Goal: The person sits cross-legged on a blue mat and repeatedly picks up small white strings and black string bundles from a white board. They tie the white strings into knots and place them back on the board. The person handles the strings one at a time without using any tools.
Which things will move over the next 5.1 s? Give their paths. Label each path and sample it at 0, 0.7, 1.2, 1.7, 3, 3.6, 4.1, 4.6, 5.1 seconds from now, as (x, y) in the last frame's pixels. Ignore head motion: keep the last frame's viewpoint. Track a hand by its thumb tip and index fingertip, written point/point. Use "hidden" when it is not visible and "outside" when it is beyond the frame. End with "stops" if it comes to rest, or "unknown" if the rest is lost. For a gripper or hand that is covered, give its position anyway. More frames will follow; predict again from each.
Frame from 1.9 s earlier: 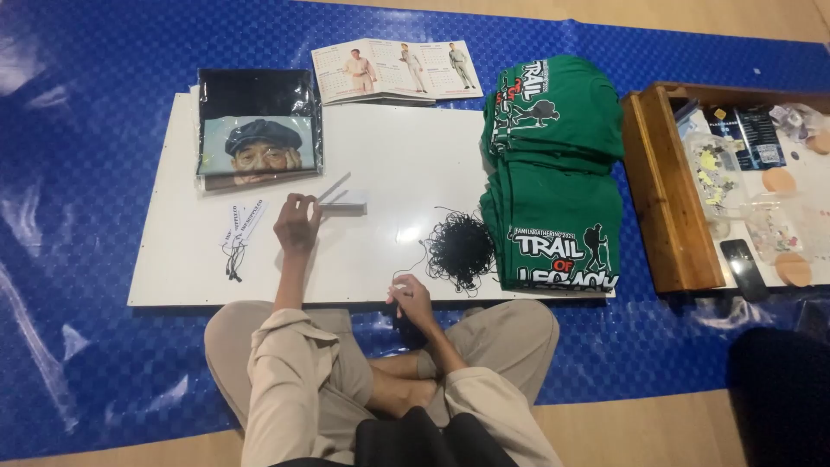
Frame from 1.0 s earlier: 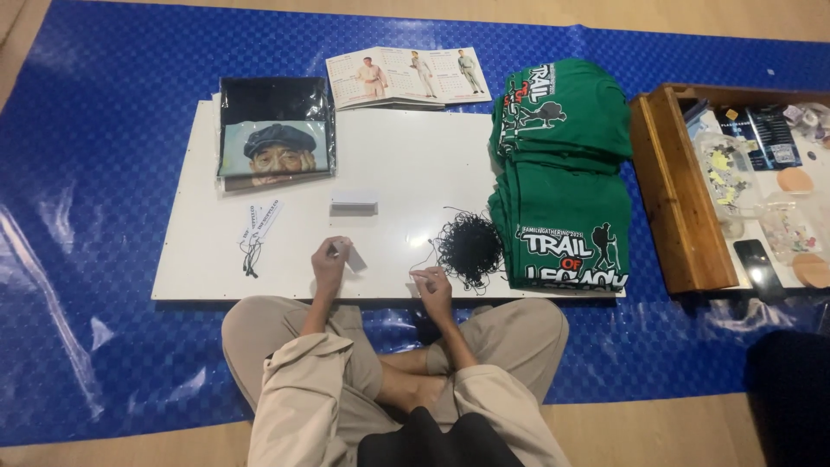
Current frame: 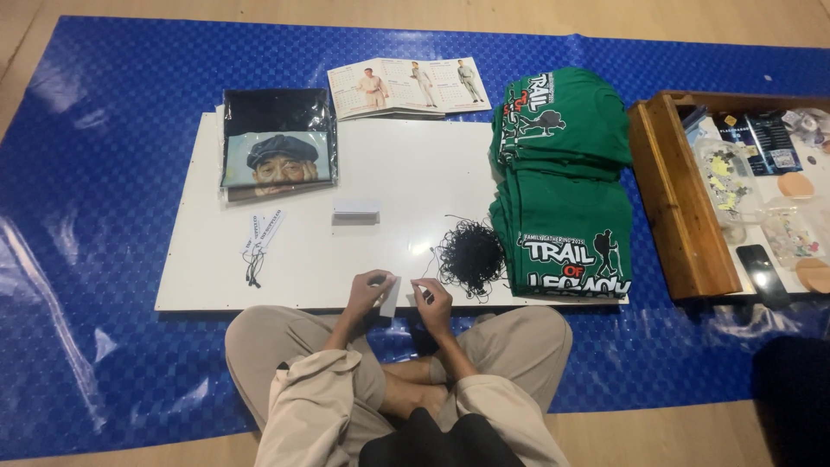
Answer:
white paper hang tag: (390, 297) (402, 293) (378, 231) hidden (404, 268) (391, 259) (378, 253) (396, 265) (423, 272)
black tag string: (427, 269) (423, 269) (419, 235) hidden (407, 255) (403, 256) (408, 251) (415, 257) (440, 269)
left hand: (395, 276)/(393, 274) (405, 279)/(402, 275) (378, 225)/(374, 228) outside (401, 257)/(403, 252) (396, 254)/(395, 252) (372, 245)/(372, 244) (374, 252)/(373, 252) (416, 276)/(418, 267)
right hand: (414, 285)/(411, 281) (413, 282)/(415, 281) (447, 237)/(448, 237) (469, 151)/(467, 150) (410, 257)/(409, 256) (407, 258)/(407, 257) (439, 254)/(440, 253) (450, 255)/(452, 252) (462, 272)/(461, 271)

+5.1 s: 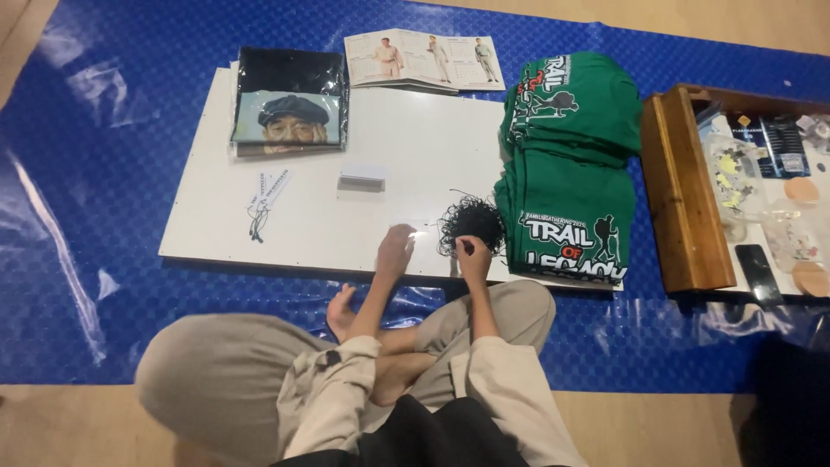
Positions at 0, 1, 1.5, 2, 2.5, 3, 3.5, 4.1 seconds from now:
black tag string: (437, 235) (432, 239) (429, 241) (420, 251) stops
left hand: (413, 239)/(415, 231) (424, 214)/(423, 216) (416, 241)/(407, 243) (412, 247)/(407, 248) (412, 245)/(411, 241) (421, 251)/(417, 250) stops
right hand: (458, 239)/(458, 238) (460, 232)/(463, 230) (442, 240)/(443, 235) (432, 247)/(432, 247) stops

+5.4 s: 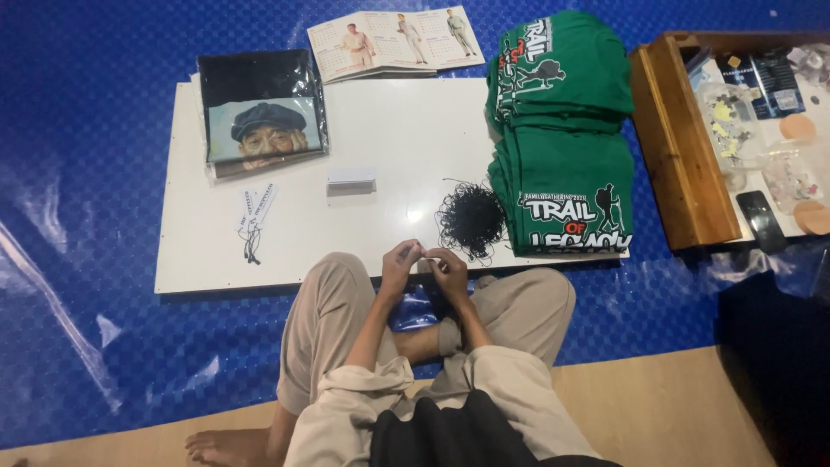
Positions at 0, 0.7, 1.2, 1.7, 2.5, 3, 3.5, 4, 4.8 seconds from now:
black tag string: (424, 254) (318, 248) (243, 244) stops
left hand: (419, 244)/(420, 244) (279, 191)/(273, 192) (273, 188)/(269, 190) (219, 161)/(217, 163) (241, 214)/(233, 215) (323, 224)/(308, 213) (418, 256)/(424, 242) (415, 256)/(422, 248) (416, 249)/(415, 246)
right hand: (423, 258)/(423, 254) (464, 231)/(463, 219) (469, 220)/(470, 218) (469, 220)/(470, 219) (468, 223)/(469, 220) (459, 222)/(462, 222) (428, 244)/(426, 244) (418, 256)/(413, 253) (428, 245)/(428, 241)

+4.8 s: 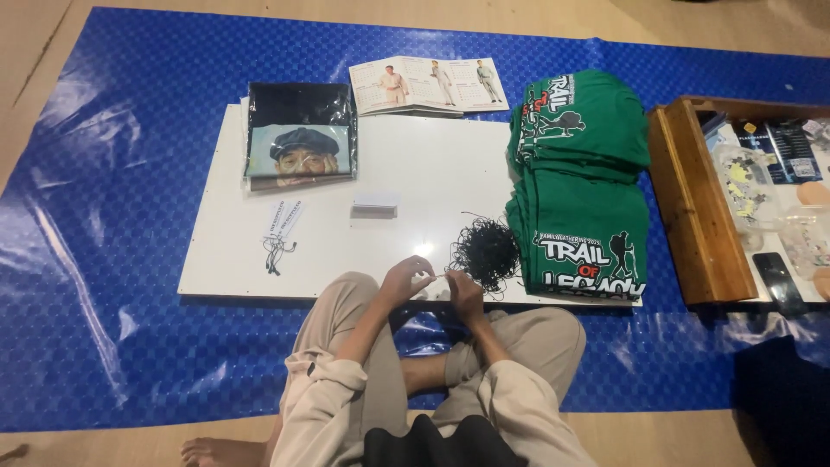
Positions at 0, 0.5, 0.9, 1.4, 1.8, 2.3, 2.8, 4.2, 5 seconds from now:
black tag string: (440, 275) (449, 272) (451, 264) (432, 268) (425, 266) (422, 265) (430, 264) (422, 264) (420, 260)
left hand: (434, 279)/(433, 275) (431, 274)/(430, 270) (428, 263)/(425, 260) (406, 246)/(406, 248) (396, 243)/(397, 245) (390, 238)/(391, 241) (401, 243)/(398, 242) (387, 226)/(389, 211) (363, 219)/(371, 202)
right hand: (446, 276)/(445, 273) (475, 264)/(474, 263) (485, 262)/(483, 262) (446, 280)/(447, 282) (440, 283)/(440, 282) (440, 284)/(442, 281) (447, 276)/(446, 268) (429, 284)/(431, 281) (430, 282)/(432, 280)

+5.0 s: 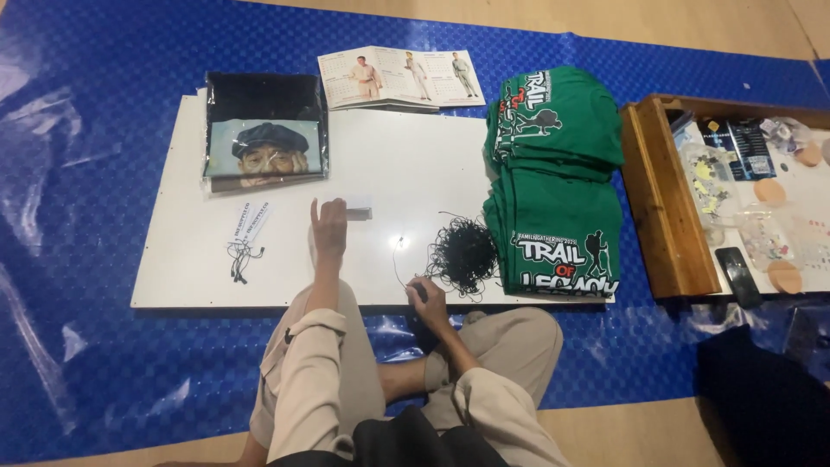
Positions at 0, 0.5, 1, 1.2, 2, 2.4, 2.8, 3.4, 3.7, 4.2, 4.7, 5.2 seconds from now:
black tag string: (396, 263) (396, 264) (396, 263) (400, 266) (410, 265) (412, 271) (413, 272) (420, 282) (419, 278) (414, 271) (410, 268) (409, 266)
white paper hang tag: (350, 204) (350, 206) (357, 223) (378, 248) (406, 286) (408, 287) (407, 286) (411, 282) (410, 284) (391, 269) (372, 259) (384, 262)
left hand: (335, 222)/(343, 204) (334, 218)/(340, 205) (358, 232)/(357, 224) (386, 256)/(385, 242) (416, 285)/(418, 278) (419, 285)/(420, 280) (420, 282)/(419, 279) (420, 283)/(418, 279) (409, 273)/(408, 271) (383, 257)/(382, 256) (360, 250)/(362, 250) (382, 253)/(378, 255)
right hand: (407, 286)/(408, 285) (408, 288)/(409, 286) (407, 288)/(408, 286) (410, 287)/(411, 284) (421, 285)/(422, 285) (423, 286)/(423, 285) (423, 286)/(424, 285) (423, 286)/(423, 283) (424, 284)/(424, 282) (430, 277)/(432, 277) (439, 275)/(440, 273) (432, 269)/(435, 269)

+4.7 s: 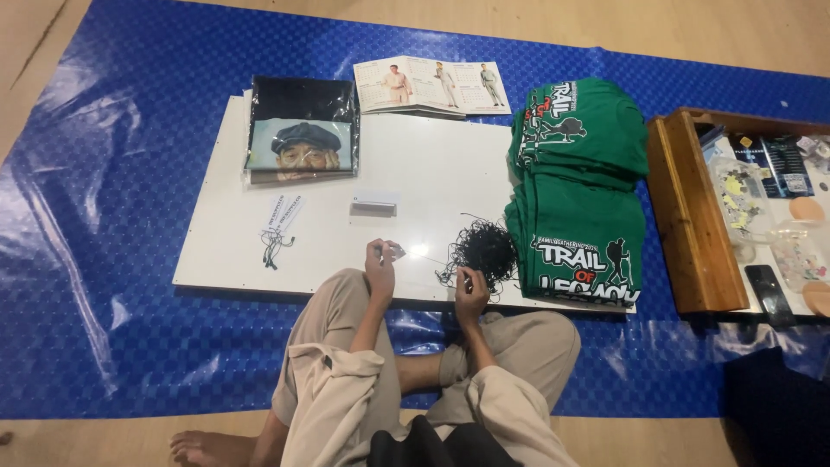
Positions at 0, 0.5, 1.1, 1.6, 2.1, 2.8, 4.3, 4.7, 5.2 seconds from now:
white paper hang tag: (394, 252) (406, 255) (414, 278) stops
left hand: (384, 242)/(386, 243) (405, 246)/(401, 247) (418, 252)/(419, 247) (425, 257)/(419, 245) (426, 259)/(417, 245) (427, 260)/(419, 246) (428, 261)/(419, 246) (428, 261)/(419, 247) (429, 262)/(425, 254)
right hand: (458, 269)/(460, 268) (452, 263)/(454, 263) (438, 259)/(438, 259) (435, 257)/(434, 258) stops

